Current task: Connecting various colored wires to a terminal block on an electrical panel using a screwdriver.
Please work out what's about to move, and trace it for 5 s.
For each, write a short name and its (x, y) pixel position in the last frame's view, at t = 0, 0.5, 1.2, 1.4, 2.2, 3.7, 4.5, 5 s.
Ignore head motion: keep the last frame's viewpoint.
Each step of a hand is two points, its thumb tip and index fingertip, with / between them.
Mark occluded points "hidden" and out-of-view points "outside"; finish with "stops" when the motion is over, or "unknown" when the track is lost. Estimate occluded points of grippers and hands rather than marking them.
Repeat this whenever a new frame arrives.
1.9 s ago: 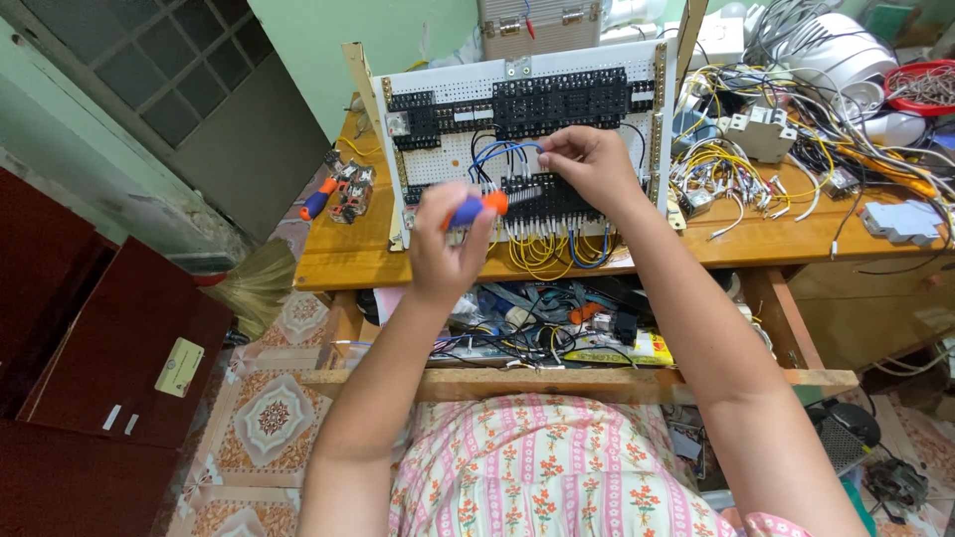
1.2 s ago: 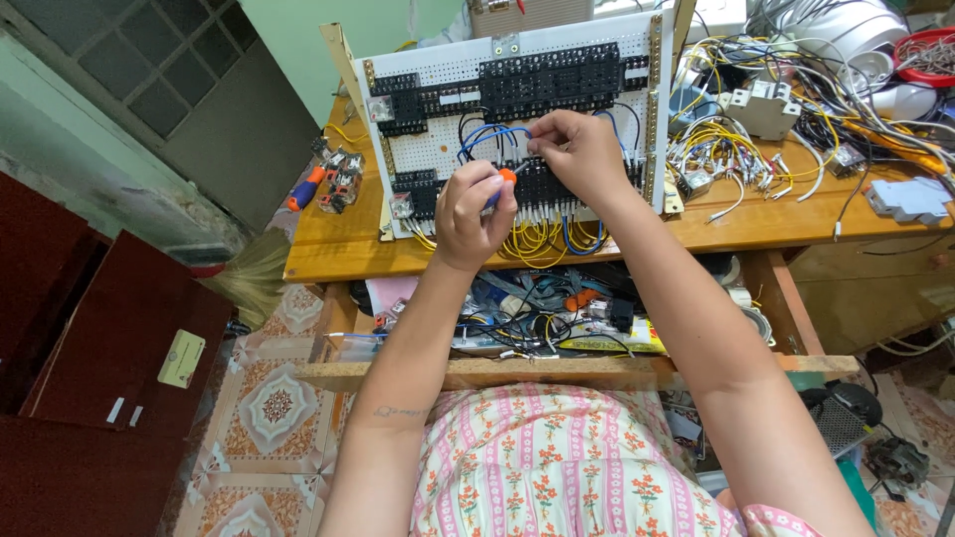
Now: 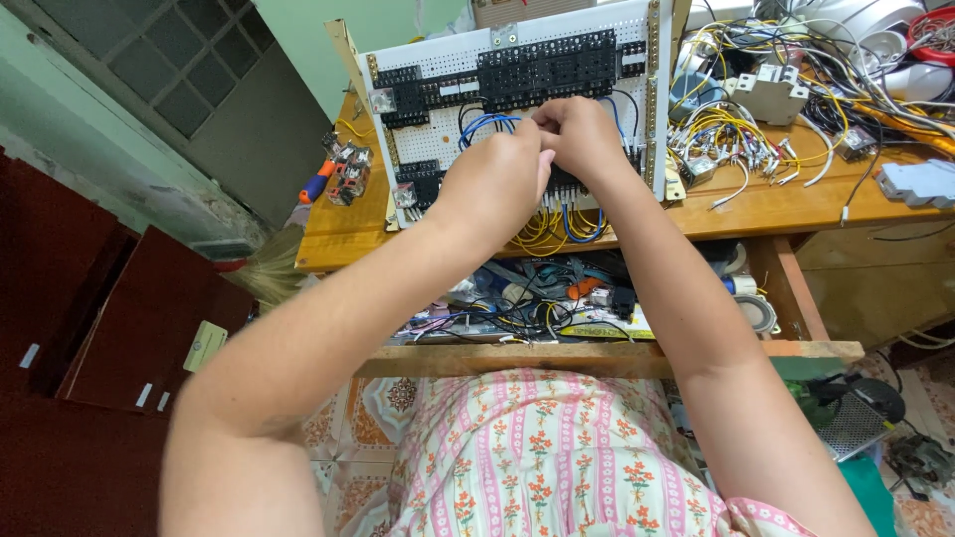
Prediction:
left hand: (539, 158)/(532, 149) (518, 180)/(525, 184) (530, 165)/(522, 183) (527, 181)/(523, 181) (538, 163)/(536, 174) (539, 187)/(530, 176) (552, 173)/(541, 186) (558, 181)/(561, 167)

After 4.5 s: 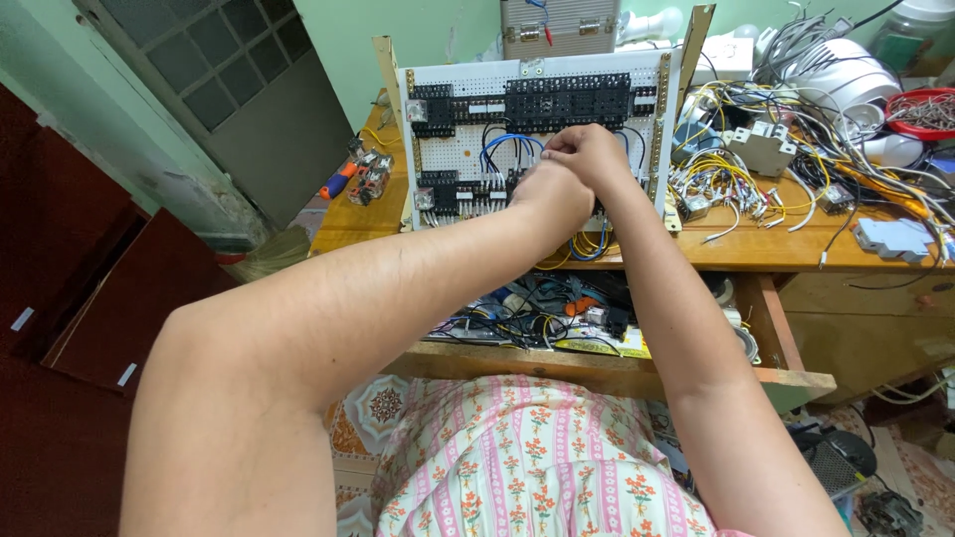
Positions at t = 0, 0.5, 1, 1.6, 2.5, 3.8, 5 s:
blue and orange screwdriver: hidden hidden hidden hidden (551, 198) (465, 207) (472, 209)
left hand: (563, 191)/(552, 203) (568, 200)/(572, 187) (559, 223)/(556, 217) (567, 218)/(556, 215) (561, 223)/(578, 200) (466, 221)/(455, 203) (475, 222)/(452, 178)
right hand: (544, 155)/(547, 149) (545, 157)/(546, 151) (544, 158)/(546, 152) (544, 168)/(547, 157) (552, 165)/(550, 156) (554, 182)/(551, 180) (556, 184)/(554, 180)

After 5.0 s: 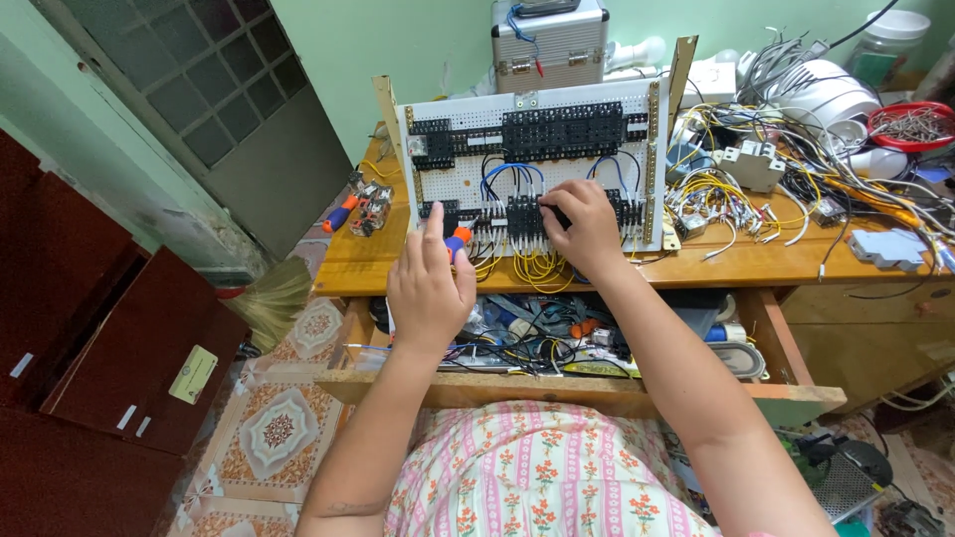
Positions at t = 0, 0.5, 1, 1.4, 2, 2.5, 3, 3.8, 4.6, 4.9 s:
blue and orange screwdriver: (463, 236) (459, 239) (461, 238) (460, 238) (456, 239) (414, 246) (419, 319) (448, 326) (452, 323) (459, 245)
short black wire: hidden hidden hidden hidden hidden hidden hidden (479, 314) (480, 308) (498, 250)
left hand: (466, 249)/(442, 207) (464, 247)/(444, 214) (465, 252)/(446, 213) (467, 247)/(445, 215) (462, 247)/(440, 218) (413, 291)/(396, 270) (424, 319)/(422, 315) (453, 327)/(448, 314) (457, 327)/(460, 313) (476, 256)/(465, 246)
right hand: (543, 207)/(541, 203) (545, 208)/(544, 204) (546, 207)/(544, 205) (546, 207)/(543, 205) (545, 209)/(543, 206) (542, 208)/(541, 204) (546, 228)/(543, 225) (494, 314)/(496, 311) (498, 303)/(494, 304) (534, 256)/(523, 267)

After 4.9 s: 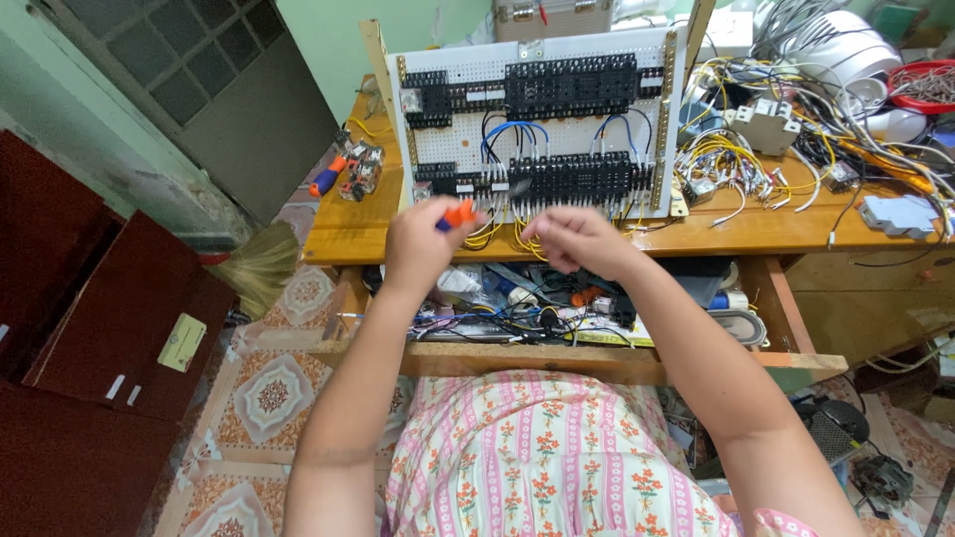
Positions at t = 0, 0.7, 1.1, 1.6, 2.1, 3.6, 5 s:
blue and orange screwdriver: (463, 213) (479, 148) stops
short black wire: (504, 219) (516, 176) (513, 180) stops
left hand: (481, 226)/(468, 215) (482, 160)/(470, 167) stops
right hand: (543, 226)/(531, 237) (547, 207)/(539, 195) (538, 213)/(533, 204) (533, 216)/(530, 207) (533, 219)/(528, 209) (531, 220)/(529, 209) (529, 224)/(523, 219)

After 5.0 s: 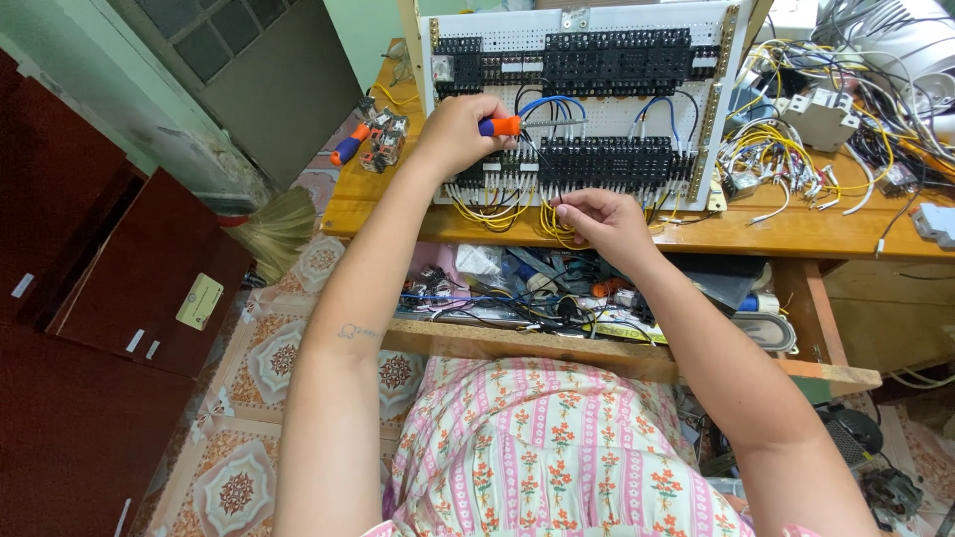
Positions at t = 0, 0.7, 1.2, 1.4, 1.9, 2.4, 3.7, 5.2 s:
blue and orange screwdriver: (509, 127) (511, 142) (491, 152) (457, 146) (454, 198) (480, 189) (490, 184) (487, 184)
left hand: (512, 143)/(506, 139) (508, 153)/(502, 146) (477, 160)/(490, 131) (465, 161)/(447, 149) (443, 204)/(416, 208) (485, 200)/(474, 208) (486, 196)/(468, 161) (480, 192)/(466, 154)

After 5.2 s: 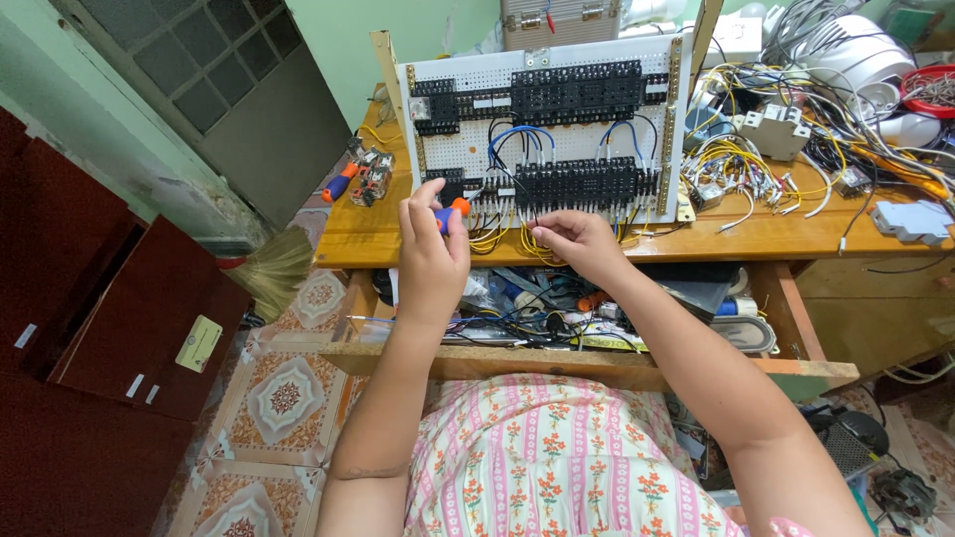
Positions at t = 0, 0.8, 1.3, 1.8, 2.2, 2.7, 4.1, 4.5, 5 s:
left hand: (454, 215)/(438, 181) (461, 219)/(436, 169) (454, 215)/(424, 168) (457, 223)/(443, 167) (454, 219)/(437, 156) (451, 224)/(464, 168) (461, 235)/(449, 176) (456, 217)/(447, 186) (465, 222)/(466, 188)

